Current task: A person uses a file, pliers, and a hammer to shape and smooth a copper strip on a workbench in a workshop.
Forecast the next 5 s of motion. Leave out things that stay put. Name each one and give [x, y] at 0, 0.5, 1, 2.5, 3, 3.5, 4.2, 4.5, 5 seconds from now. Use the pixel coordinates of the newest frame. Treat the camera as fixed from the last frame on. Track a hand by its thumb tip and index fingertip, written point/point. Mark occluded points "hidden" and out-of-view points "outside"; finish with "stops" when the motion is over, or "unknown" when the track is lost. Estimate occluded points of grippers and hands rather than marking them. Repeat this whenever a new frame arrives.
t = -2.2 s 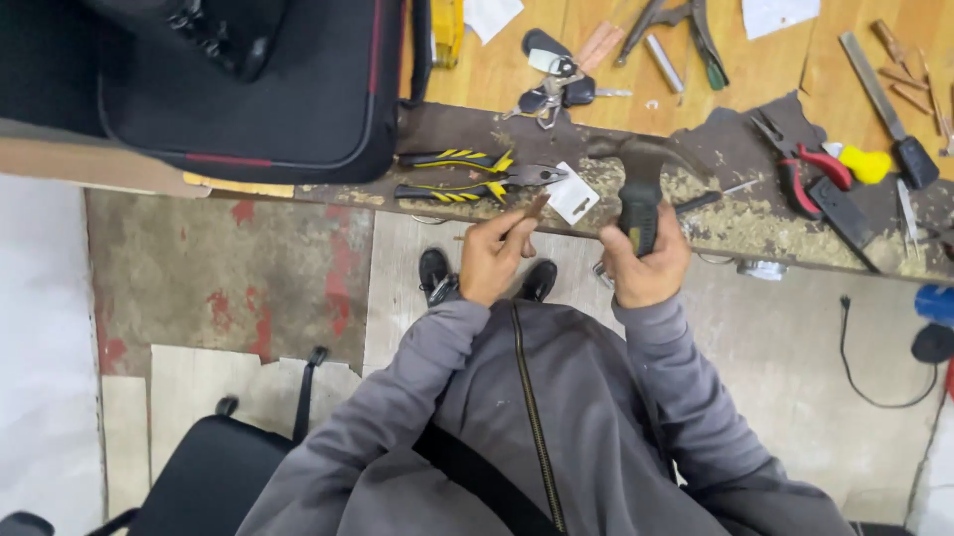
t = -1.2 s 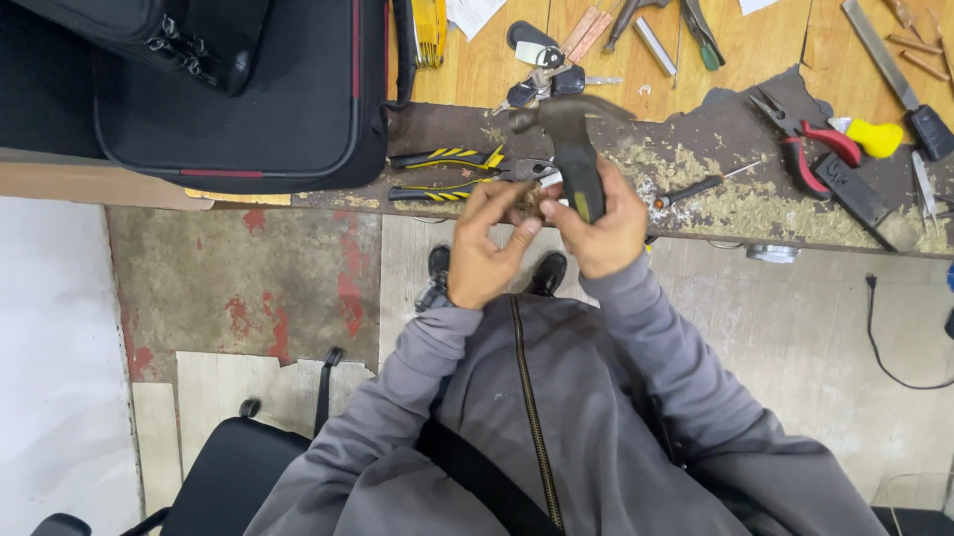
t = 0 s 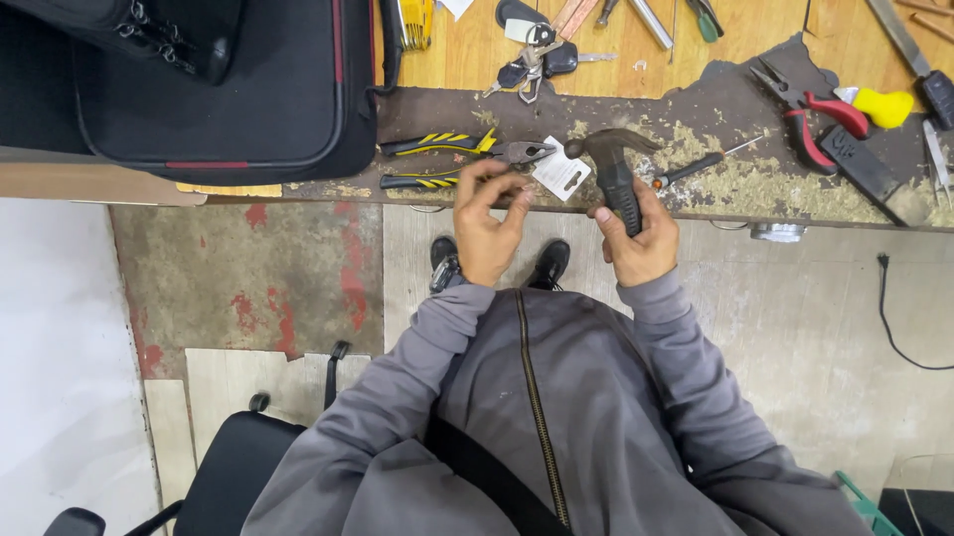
claw hammer with black grip: [614, 176] [583, 151] [583, 182] [538, 161] [531, 179] [634, 117] stops
flattened copper strip: [510, 185] [494, 163] [506, 171] [504, 175] [498, 153] [496, 207] [628, 212] [617, 209] [520, 119]
left hand: [527, 189]/[524, 181] [501, 187]/[495, 188] [511, 192]/[510, 200] [505, 196]/[509, 204] [505, 181]/[510, 188] [500, 208]/[498, 199] [623, 216]/[621, 210] [630, 211]/[624, 190] [516, 105]/[513, 107]
right hand: [604, 209]/[623, 176] [572, 180]/[594, 145] [587, 213]/[598, 178] [545, 192]/[550, 151] [538, 207]/[542, 171] [628, 157]/[647, 115] [647, 232]/[642, 207] [628, 210]/[626, 198] [662, 66]/[681, 56]

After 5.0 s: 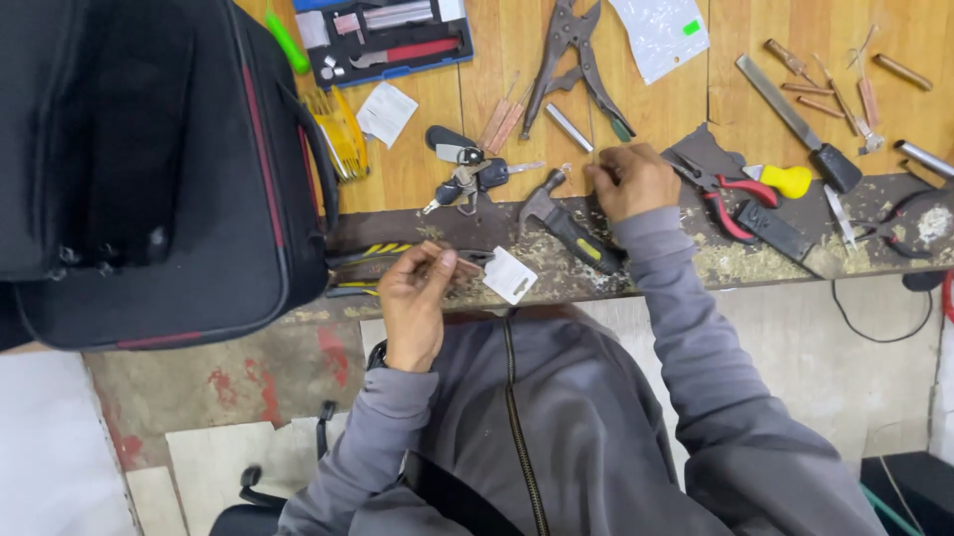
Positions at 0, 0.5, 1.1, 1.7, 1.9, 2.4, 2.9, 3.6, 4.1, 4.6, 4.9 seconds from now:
flattened copper strip: [459, 264] [474, 229] [610, 215] [517, 218] [556, 218] [585, 213] [589, 209] [625, 173] stops
thin metal wire: hidden [651, 172] [759, 145] [637, 215] [608, 231] [682, 192] [649, 199] [666, 162] [661, 162] [658, 162] [651, 163]
left hand: [454, 252]/[451, 252] [487, 226]/[479, 220] [610, 224]/[606, 206] [531, 216]/[530, 201] [556, 209]/[564, 197] [571, 207]/[588, 194] [575, 209]/[591, 194] [623, 174]/[634, 167] stops
right hand: [589, 169]/[604, 156] [651, 187]/[650, 179] [706, 198]/[692, 180] [591, 233]/[587, 221] [589, 237]/[587, 224] [639, 198]/[646, 194] [632, 199]/[637, 195] [645, 165]/[645, 164] [640, 163]/[637, 162] [648, 162]/[651, 158] [642, 158]/[645, 157]

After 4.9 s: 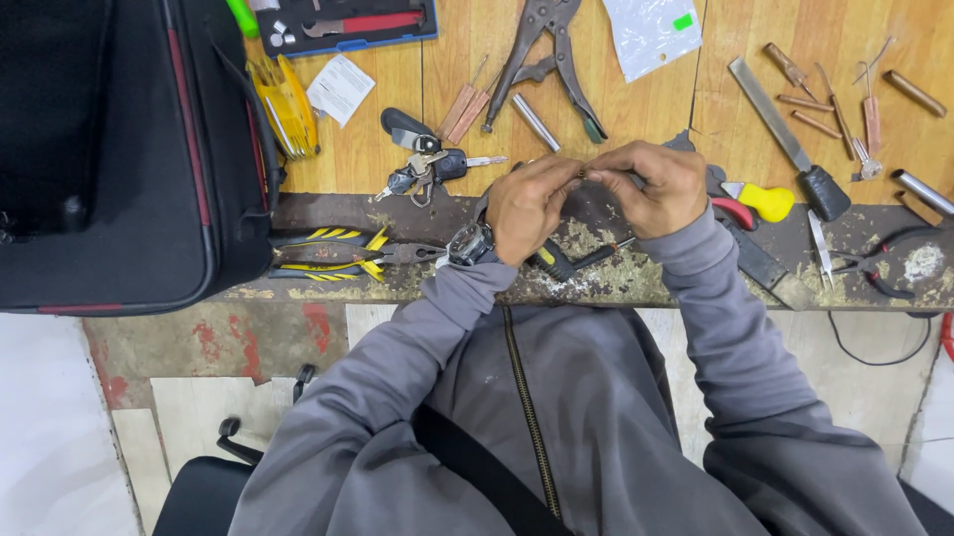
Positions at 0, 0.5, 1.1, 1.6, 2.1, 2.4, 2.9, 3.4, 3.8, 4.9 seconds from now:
claw hammer with black grip: [547, 255] [547, 255] [547, 255] [514, 236] [612, 205] [568, 196] [561, 193] [558, 191] [601, 168] [588, 150]
flattened copper strip: [577, 176] [578, 170] [506, 99] [517, 120] [542, 177] [537, 182] [534, 177] [530, 171] [527, 167] [542, 221]
thin metal wire: [596, 173] [593, 166] [489, 64] [520, 102] [556, 168] hidden hidden hidden [530, 148] [574, 199]
left hand: [576, 178]/[588, 170] [581, 169]/[593, 162] [493, 97]/[514, 85] [523, 132]/[526, 108] [543, 176]/[554, 165] [540, 179]/[551, 171] [536, 180]/[547, 176] [531, 186]/[542, 185] [533, 180]/[535, 161] [541, 225]/[551, 207]
right hand: [588, 166]/[590, 166] [587, 156]/[588, 153] [536, 234]/[539, 209] [526, 253]/[536, 202] [625, 236]/[647, 181] [593, 218]/[594, 165] [584, 226]/[579, 178] [579, 220]/[574, 175] [600, 191]/[609, 149] [581, 193]/[573, 191]

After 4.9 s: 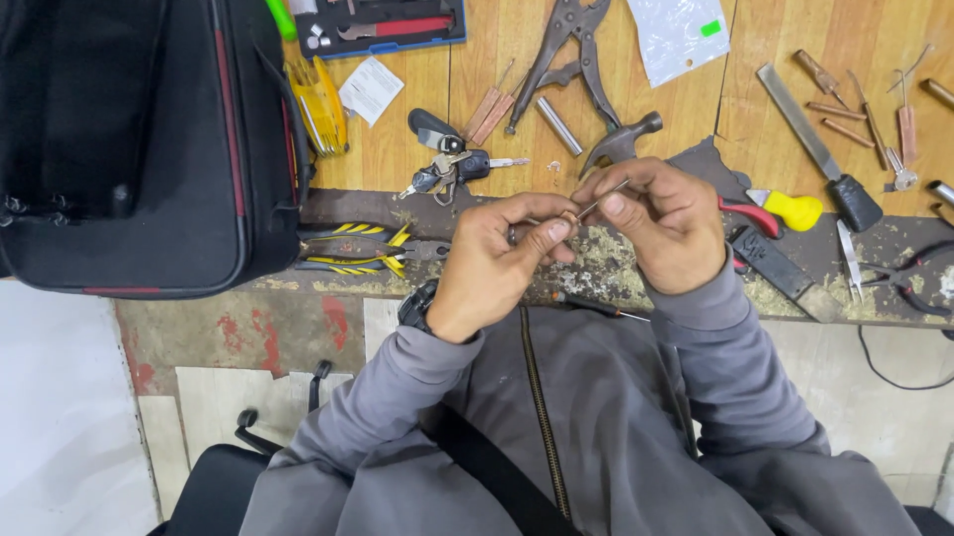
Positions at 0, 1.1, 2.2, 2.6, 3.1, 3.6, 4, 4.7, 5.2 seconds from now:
claw hammer with black grip: [619, 152] [619, 152] [587, 216] [593, 207] [589, 190] [466, 220] stops
flattened copper strip: [568, 219] [571, 194] [543, 207] [552, 203] [407, 205] [385, 228] [416, 203] [488, 199] [483, 203]
thin metal wire: [601, 198] [581, 180] [565, 195] [560, 200] [504, 185] [443, 169] [390, 156] [479, 132] [484, 132]
copper-handled wire pick: [493, 119] [493, 119] [493, 119] [493, 119] [493, 119] [476, 117] [480, 107] [496, 188] [495, 190]
left hand: [567, 223]/[577, 206] [565, 197]/[575, 182] [544, 201]/[551, 194] [549, 201]/[555, 192] [407, 207]/[407, 189] [404, 210]/[401, 192] [411, 198]/[393, 165] [469, 175]/[474, 148] [490, 190]/[486, 155]
right hand: [608, 193]/[600, 191] [572, 196]/[582, 165] [602, 263]/[620, 214] [618, 259]/[633, 212] [620, 226]/[645, 190] [475, 111]/[493, 92] [493, 94]/[501, 79] [487, 169]/[502, 138] [488, 169]/[506, 145]

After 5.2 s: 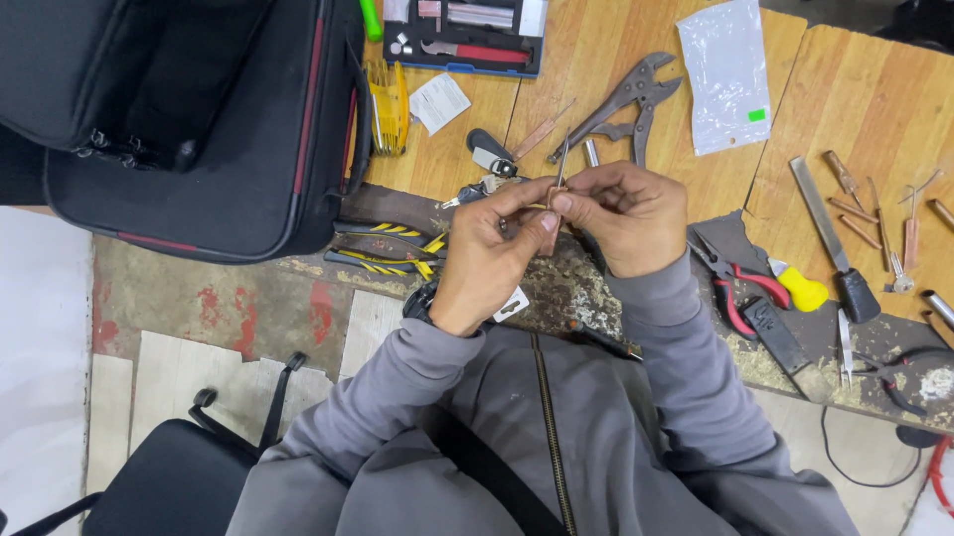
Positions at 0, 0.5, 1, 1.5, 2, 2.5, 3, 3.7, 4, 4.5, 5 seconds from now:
claw hammer with black grip: [592, 247] [592, 247] [592, 247] [592, 247] [592, 247] [592, 247] [592, 247] [592, 247] [599, 221] [598, 236] [585, 239]
flattened copper strip: [547, 226] [550, 216] [548, 234] [561, 222] [572, 223] [576, 224] [576, 223] [546, 225] [563, 225] [552, 239] [548, 232]
thin metal wire: [560, 164] [564, 164] [561, 173] [591, 187] [595, 199] [624, 217] [623, 214] [562, 210] hidden hidden hidden
copper-handled wire pick: [553, 217] [556, 201] [554, 227] [572, 214] [580, 217] [600, 223] [600, 219] [649, 206] [648, 227] stops
left hand: [556, 216]/[560, 184] [546, 214]/[554, 184] [554, 218]/[559, 187] [556, 229]/[572, 194] [560, 230]/[583, 198] [564, 235]/[596, 210] [565, 230]/[597, 205] [554, 228]/[554, 213] [556, 228]/[564, 218] [557, 230]/[569, 223] [556, 231]/[569, 226]
right hand: [555, 197]/[573, 179] [552, 198]/[572, 184] [555, 202]/[571, 191] [565, 220]/[583, 203] [569, 231]/[592, 215] [577, 233]/[597, 216] [574, 229]/[596, 214] [626, 197]/[640, 196] [591, 248]/[626, 214] [607, 283]/[620, 235] [600, 283]/[618, 232]

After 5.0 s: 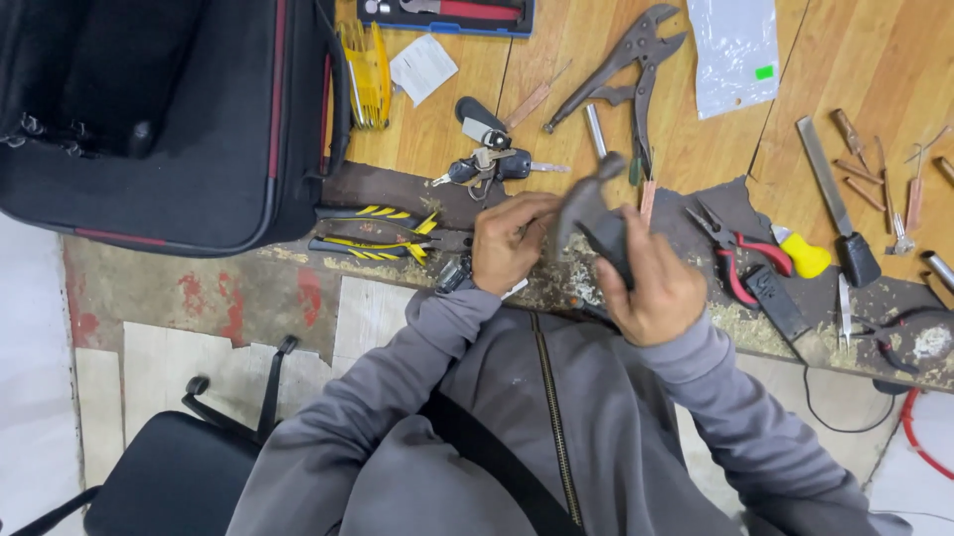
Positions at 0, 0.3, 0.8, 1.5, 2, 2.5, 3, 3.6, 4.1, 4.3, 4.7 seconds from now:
claw hammer with black grip: [601, 226] [596, 224] [641, 218] [608, 220] [607, 224] [603, 224] [593, 219] [593, 219] [593, 219] [593, 219] [581, 232]
flattened copper strip: [545, 208] [542, 203] [537, 195] [520, 161] [518, 201] [512, 229] [544, 270] [550, 279] [451, 256] stops
thin metal wire: hidden hidden hidden hidden [539, 130] [527, 198] [579, 236] [575, 246] [452, 219] stops
left hand: [553, 206]/[567, 201] [551, 207]/[565, 206] [545, 192]/[549, 181] [508, 148]/[530, 126] [506, 159]/[554, 137] [517, 246]/[536, 195] [546, 276]/[561, 247] [549, 287]/[565, 256] [453, 268]/[449, 249] [447, 272]/[437, 255] [451, 267]/[438, 275]
right hand: [602, 262]/[622, 207] [597, 256]/[616, 204] [627, 241]/[652, 186] [598, 246]/[624, 207] [596, 249]/[625, 206] [594, 251]/[622, 210] [576, 246]/[579, 212] [572, 253]/[572, 241] [509, 236]/[507, 221] [523, 253]/[534, 231] [579, 252]/[616, 212]

